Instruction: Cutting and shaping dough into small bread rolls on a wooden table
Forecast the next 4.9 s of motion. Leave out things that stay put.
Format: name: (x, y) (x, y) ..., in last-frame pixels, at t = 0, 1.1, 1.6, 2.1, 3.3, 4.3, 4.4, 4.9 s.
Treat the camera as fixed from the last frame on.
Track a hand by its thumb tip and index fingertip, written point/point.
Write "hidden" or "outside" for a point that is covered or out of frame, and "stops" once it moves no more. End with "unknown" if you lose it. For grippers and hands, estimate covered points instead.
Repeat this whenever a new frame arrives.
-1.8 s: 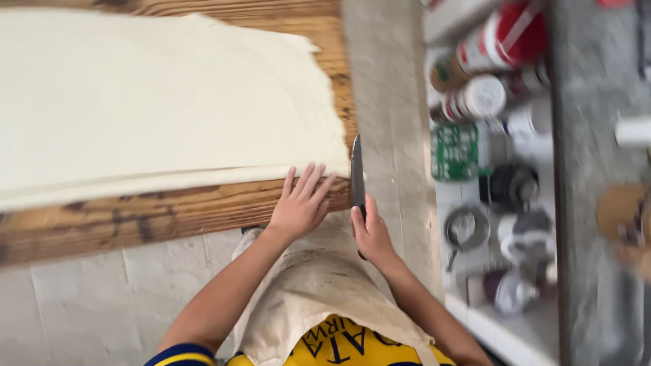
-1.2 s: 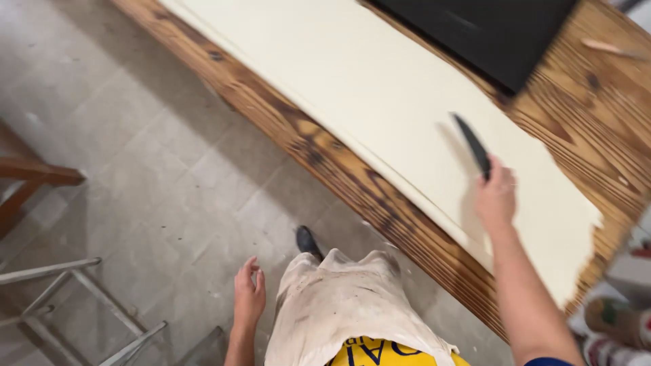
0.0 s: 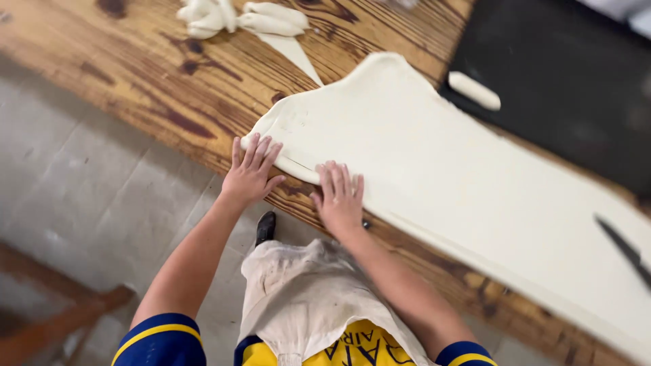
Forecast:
long dough rope: (437, 242) (396, 204) (411, 205) (445, 239) (500, 296) (608, 345) (625, 352) outside
left hand: (287, 179)/(280, 145) (284, 153)/(284, 120) (249, 129)/(240, 94) (300, 213)/(301, 186) (466, 302)/(463, 273) (579, 359)/(573, 327) (596, 364)/(584, 331) outside
right hand: (312, 196)/(321, 170) (289, 153)/(311, 132) (330, 174)/(351, 152) (377, 229)/(387, 218) (494, 302)/(497, 290) outside/(633, 358) outside outside

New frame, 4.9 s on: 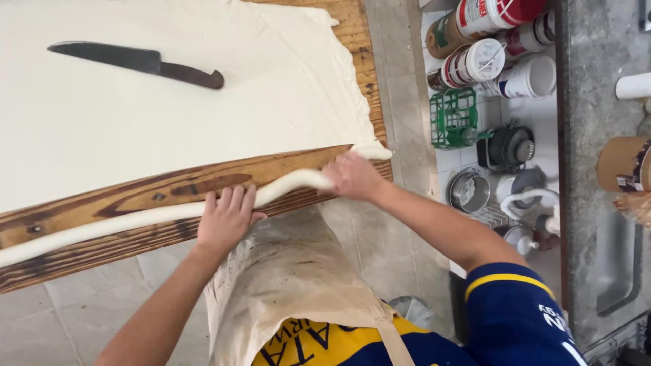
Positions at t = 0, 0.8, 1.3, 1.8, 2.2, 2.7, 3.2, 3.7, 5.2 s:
long dough rope: (178, 212) (173, 216) (78, 242) (37, 248) outside outside outside (2, 250) (160, 210)
left hand: (265, 213)/(250, 187) (269, 205)/(253, 180) (169, 234)/(139, 213) outside outside outside outside outside (241, 207)/(218, 171)
right hand: (319, 192)/(328, 172) (354, 177)/(353, 154) (267, 207)/(261, 180) (21, 313)/outside outside outside outside (0, 254)/(3, 211) (277, 189)/(277, 155)

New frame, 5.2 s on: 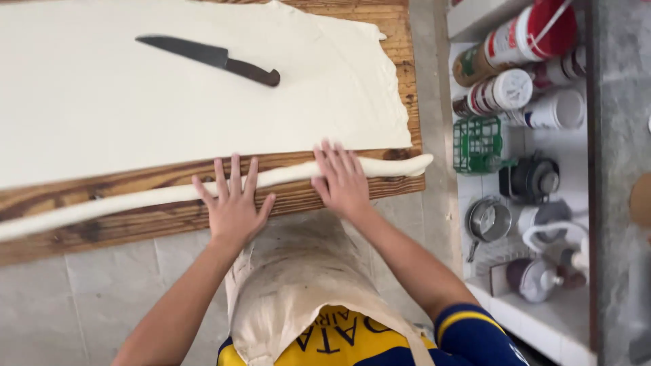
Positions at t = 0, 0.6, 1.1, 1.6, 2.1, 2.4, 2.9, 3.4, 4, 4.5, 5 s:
kitchen knife with dark handle: (212, 57) (212, 57) (212, 57) (212, 57) (212, 57) (209, 59) (358, 104) (426, 181) (466, 222) (432, 169) (178, 252)
long dough rope: (198, 191) (248, 195) (268, 186) (212, 197) (204, 199) (235, 197) (279, 191) (284, 197) (189, 187) stops
balled lump of dough: hidden hidden hidden hidden hidden hidden hidden hidden (500, 154) (374, 270) outside
left hand: (274, 194)/(257, 158) (327, 191)/(332, 177) (388, 191)/(382, 159) (346, 189)/(337, 162) (216, 197)/(203, 171) (284, 204)/(270, 181) (328, 199)/(322, 173) (454, 156)/(446, 138) (506, 155)/(508, 147) (382, 257)/(390, 234) outside/(210, 365)
right hand: (309, 181)/(312, 149) (412, 172)/(406, 157) (412, 170)/(419, 142) (419, 165)/(419, 140) (303, 111)/(307, 78) (242, 88)/(228, 58) (370, 140)/(372, 128) (419, 201)/(425, 196) (455, 245)/(455, 251) (423, 184)/(425, 191) (214, 248)/(226, 246)

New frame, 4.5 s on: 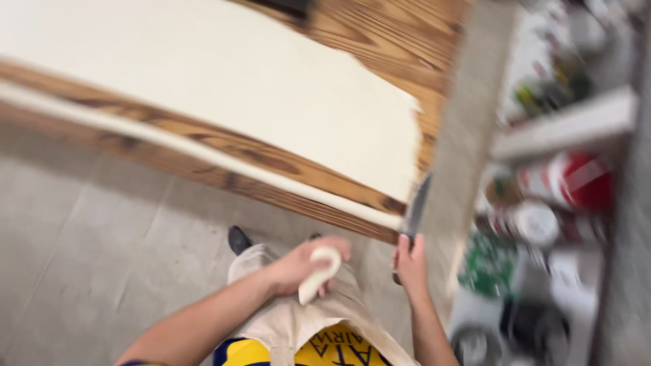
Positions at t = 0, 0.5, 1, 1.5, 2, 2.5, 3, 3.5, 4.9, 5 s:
kitchen knife with dark handle: (414, 219) (192, 166) (14, 103) outside outside stops
long dough rope: (198, 151) (198, 151) (198, 151) (198, 151) (198, 151) outside outside outside outside outside
balled lump of dough: (320, 272) (139, 291) (16, 251) outside outside stops
left hand: (333, 261)/(349, 246) (127, 301)/(137, 275) outside outside outside outside outside outside outside outside
right hand: (403, 236)/(403, 244) (203, 189)/(212, 194) (26, 127)/(42, 121) outside outside outside outside outside outside outside

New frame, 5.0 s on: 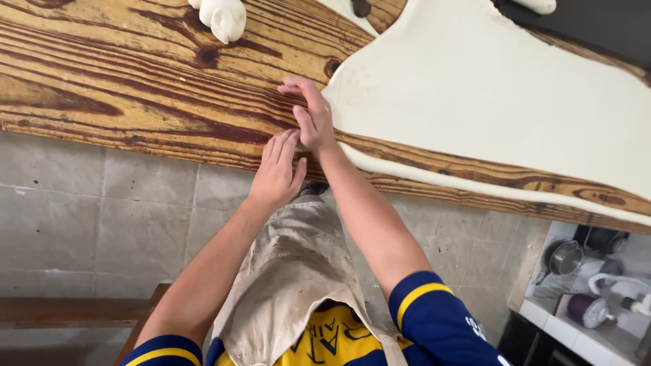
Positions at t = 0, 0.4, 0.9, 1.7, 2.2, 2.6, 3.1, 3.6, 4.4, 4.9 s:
long dough rope: (483, 189) (483, 186) (487, 186) (500, 192) (529, 202) (555, 208) (580, 222) (583, 223) (570, 205) (570, 232)
small tapered dough scrap: hidden hidden hidden (281, 145) (193, 40) stops
left hand: (301, 158)/(299, 137) (293, 169)/(297, 159) (300, 158)/(295, 132) (283, 152)/(293, 144) (275, 124)/(278, 101) (344, 163)/(351, 155) (445, 184)/(453, 165) (464, 170)/(472, 151) (460, 179)/(466, 146) (447, 181)/(445, 160)
right hand: (297, 111)/(284, 89) (303, 150)/(290, 137) (289, 108)/(275, 85) (315, 148)/(301, 128) (327, 185)/(322, 161) (430, 181)/(440, 166) (497, 191)/(493, 176) (513, 169)/(497, 152) (476, 180)/(470, 157) (484, 191)/(477, 167)

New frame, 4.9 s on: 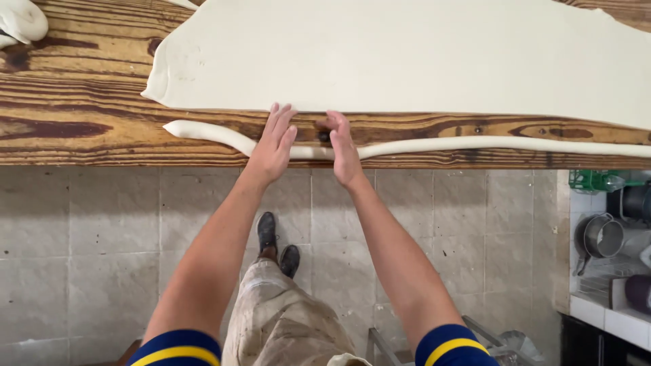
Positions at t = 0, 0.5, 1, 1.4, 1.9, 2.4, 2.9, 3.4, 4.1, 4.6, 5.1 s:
long dough rope: (427, 145) (415, 125) (419, 119) (417, 138) (409, 125) (410, 128) (451, 116) (535, 114) (559, 131) (561, 132) (584, 121)
left hand: (295, 130)/(296, 111) (295, 94)/(290, 58) (299, 131)/(292, 92) (294, 120)/(293, 89) (295, 98)/(292, 60) (290, 115)/(286, 84) (300, 142)/(301, 117) (342, 140)/(337, 116) (470, 124)/(472, 109) (474, 118)/(472, 107) (491, 111)/(472, 77)
right hand: (334, 129)/(329, 109) (331, 105)/(339, 73) (334, 132)/(340, 99) (347, 120)/(344, 96) (341, 109)/(344, 85) (340, 115)/(343, 96) (341, 114)/(341, 105) (360, 114)/(347, 101) (517, 115)/(495, 110) (507, 112)/(489, 103) (512, 114)/(512, 87)

